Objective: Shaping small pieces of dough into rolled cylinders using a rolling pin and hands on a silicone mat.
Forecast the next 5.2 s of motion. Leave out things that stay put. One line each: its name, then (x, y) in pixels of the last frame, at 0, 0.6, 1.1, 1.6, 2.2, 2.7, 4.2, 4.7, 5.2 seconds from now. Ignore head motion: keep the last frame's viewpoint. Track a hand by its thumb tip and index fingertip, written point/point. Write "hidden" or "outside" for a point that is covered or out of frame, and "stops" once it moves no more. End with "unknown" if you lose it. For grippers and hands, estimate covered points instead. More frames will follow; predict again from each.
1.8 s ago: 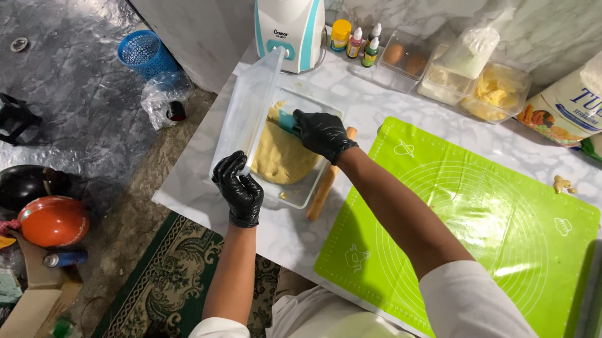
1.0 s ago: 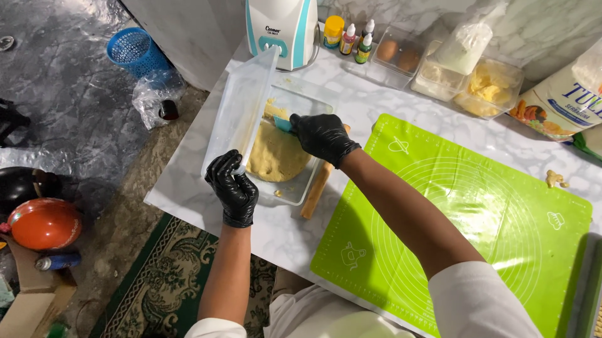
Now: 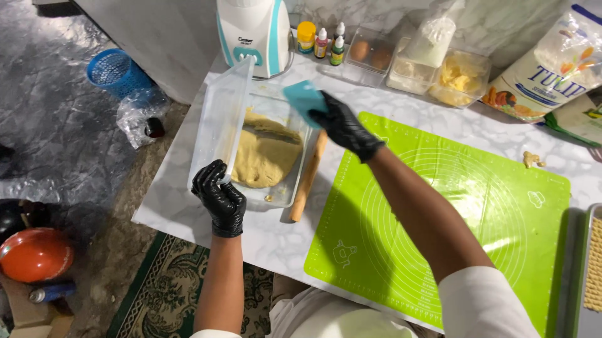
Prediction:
translucent plastic container lid: (223, 122) (226, 121) (223, 121) (224, 127) (262, 143) (265, 143) (260, 145) (274, 144) (274, 137)
blue plastic dough scraper: (306, 101) (522, 150) (526, 156) stops
small piece of yellow dough: (270, 125) (270, 125) (254, 119) (271, 102) (442, 175) (447, 202) (425, 205) (428, 206) (421, 208)
left hand: (223, 179)/(226, 168) (223, 183)/(222, 167) (217, 181)/(220, 170) (218, 182)/(220, 171) (262, 206)/(281, 194) (294, 213)/(293, 194) (287, 208)/(284, 195) (306, 191)/(308, 180) (296, 192)/(299, 179)
right hand: (320, 103)/(319, 93) (507, 152)/(536, 138) (261, 124)/(264, 122) (283, 108)/(278, 97) (444, 168)/(446, 159) (431, 208)/(438, 192) (405, 213)/(409, 190) (408, 212)/(413, 188) (403, 216)/(410, 190)

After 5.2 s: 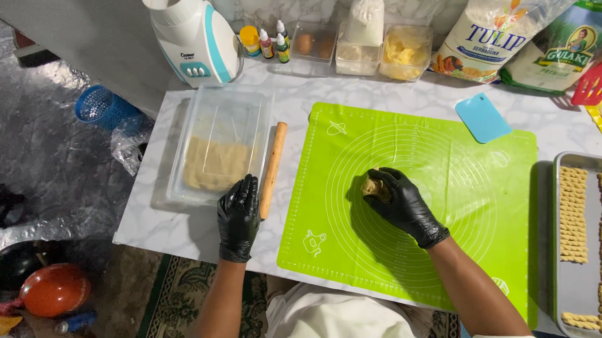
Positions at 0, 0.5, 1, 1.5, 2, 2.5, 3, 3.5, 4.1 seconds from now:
wooden rolling pin: (273, 171) (273, 171) (273, 171) (274, 179) (394, 201) (391, 189) (390, 212) (394, 192) (398, 175)
small piece of yellow dough: (373, 188) (377, 185) (405, 191) (405, 186) (403, 187) (399, 192) (394, 197) (395, 198) (394, 191)
left hand: (256, 192)/(254, 179) (255, 200)/(257, 184) (283, 212)/(279, 196) (273, 211)/(273, 194) (345, 204)/(368, 191) (371, 192)/(385, 176) (374, 204)/(369, 172) (380, 164)/(376, 133) (383, 137)/(375, 106)
right hand: (366, 198)/(370, 172) (369, 195)/(372, 169) (392, 210)/(403, 171) (389, 194)/(399, 170) (440, 175)/(440, 153) (424, 179)/(428, 165) (409, 220)/(418, 191) (419, 173)/(429, 149) (430, 144)/(438, 126)

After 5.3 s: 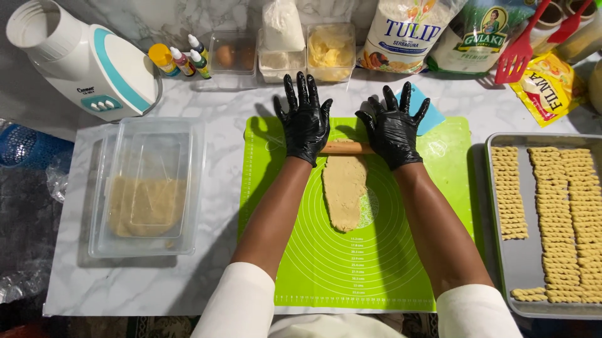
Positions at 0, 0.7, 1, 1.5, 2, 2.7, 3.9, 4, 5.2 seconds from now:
wooden rolling pin: (346, 147) (345, 156) (346, 171) (349, 175) (350, 197) (348, 225) (348, 154) (347, 124) (348, 163)
small piece of yellow dough: (344, 184) (344, 184) (345, 183) (344, 182) (346, 180) (346, 185) (344, 191) (344, 191) (344, 196)
left hand: (330, 102)/(311, 78) (327, 127)/(311, 104) (330, 156)/(311, 133) (328, 148)/(309, 123) (332, 180)/(315, 150) (328, 220)/(316, 188) (325, 164)/(332, 153) (325, 132)/(335, 120) (331, 163)/(329, 163)
right hand: (361, 115)/(369, 100) (362, 138)/(374, 111) (363, 170)/(373, 141) (366, 150)/(372, 129) (371, 181)/(376, 150) (367, 224)/(371, 193) (366, 162)/(365, 148) (364, 132)/(364, 120) (368, 168)/(371, 159)

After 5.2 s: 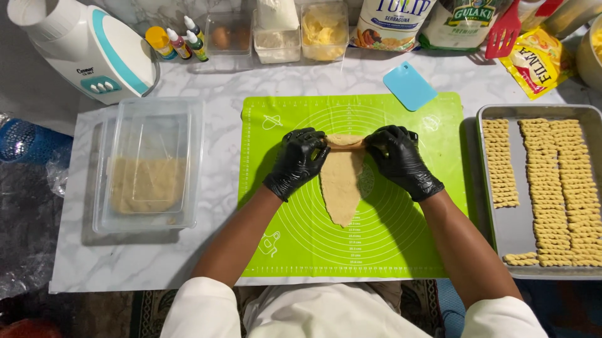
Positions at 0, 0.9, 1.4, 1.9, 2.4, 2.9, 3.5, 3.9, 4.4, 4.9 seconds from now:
wooden rolling pin: (345, 143) (346, 150) (346, 204) (345, 229) (346, 211) (347, 180) (348, 152) (348, 168) (348, 187) (350, 200)
small piece of yellow dough: (341, 176) (341, 180) (343, 185) (342, 192) (342, 193) (344, 196) (343, 189) stops
left hand: (329, 144)/(327, 143) (316, 156)/(316, 144) (312, 212)/(314, 197) (310, 229)/(312, 226) (319, 219)/(326, 201) (332, 174)/(331, 141) (329, 115)/(311, 93) (329, 149)/(318, 124) (328, 195)/(319, 164) (331, 175)/(318, 147)
right hand: (365, 147)/(368, 138) (377, 157)/(375, 147) (381, 215)/(379, 202) (382, 228)/(378, 229) (378, 217)/(375, 203) (364, 164)/(370, 135) (367, 111)/(375, 110) (365, 144)/(368, 131) (369, 188)/(375, 157) (372, 179)/(373, 153)

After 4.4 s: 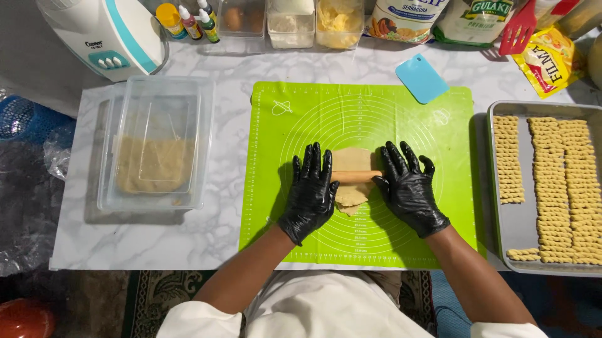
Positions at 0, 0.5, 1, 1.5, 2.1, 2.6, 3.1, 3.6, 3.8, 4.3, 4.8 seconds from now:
wooden rolling pin: (356, 177) (356, 189) (355, 215) (354, 215) (355, 190) (359, 174) (362, 147) (361, 190) (359, 189) (357, 176) (356, 166)
small piece of yellow dough: (353, 178) (353, 178) (351, 180) (353, 181) (353, 175) (352, 172) stops
left hand: (335, 183)/(328, 151) (339, 164)/(327, 135) (335, 219)/(333, 185) (337, 219)/(339, 182) (334, 178)/(327, 142) (335, 176)/(334, 148) (330, 160)/(330, 142) (336, 187)/(344, 165) (336, 183)/(340, 150) (341, 173)/(343, 138) (342, 154)/(339, 119)
right hand: (376, 178)/(383, 148) (379, 169)/(382, 144) (377, 222)/(378, 197) (374, 218)/(377, 189) (381, 190)/(379, 168) (386, 183)/(387, 167) (390, 143)/(392, 139) (383, 198)/(386, 181) (383, 197)/(388, 166) (374, 185)/(387, 148) (372, 165)/(384, 134)

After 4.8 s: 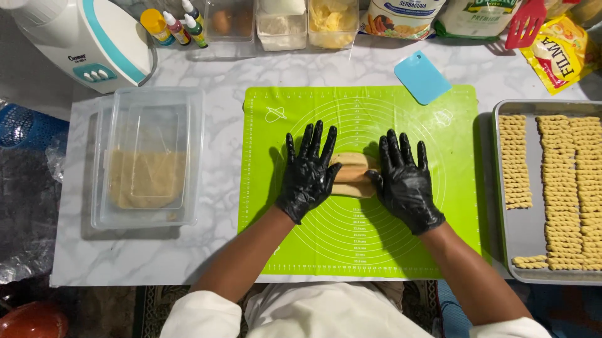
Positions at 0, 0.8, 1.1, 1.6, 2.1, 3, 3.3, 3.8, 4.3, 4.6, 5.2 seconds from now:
wooden rolling pin: (354, 174) (352, 164) (353, 149) (354, 162) (359, 170) (363, 207) (362, 200) (358, 187) (355, 200) (356, 215) (351, 196)
small piece of yellow dough: (352, 176) (348, 178) (347, 176) (349, 177) (354, 181) (354, 183) (354, 183) (355, 186) (353, 188) (352, 191) (350, 194)
left hand: (338, 162)/(335, 126) (337, 133)/(325, 100) (341, 101)/(321, 70) (340, 127)/(324, 98) (342, 152)/(329, 120) (337, 191)/(329, 152) (341, 187)/(332, 145) (338, 168)/(329, 135) (338, 187)/(329, 150) (336, 214)/(333, 178) (335, 174)/(324, 138)
right hand: (371, 171)/(382, 139) (372, 148)/(375, 121) (375, 117)/(380, 93) (374, 139)/(379, 110) (378, 183)/(385, 156) (385, 215)/(387, 204) (387, 209)/(390, 199) (382, 180)/(380, 153) (374, 195)/(379, 160) (373, 222)/(380, 186) (371, 182)/(379, 149)

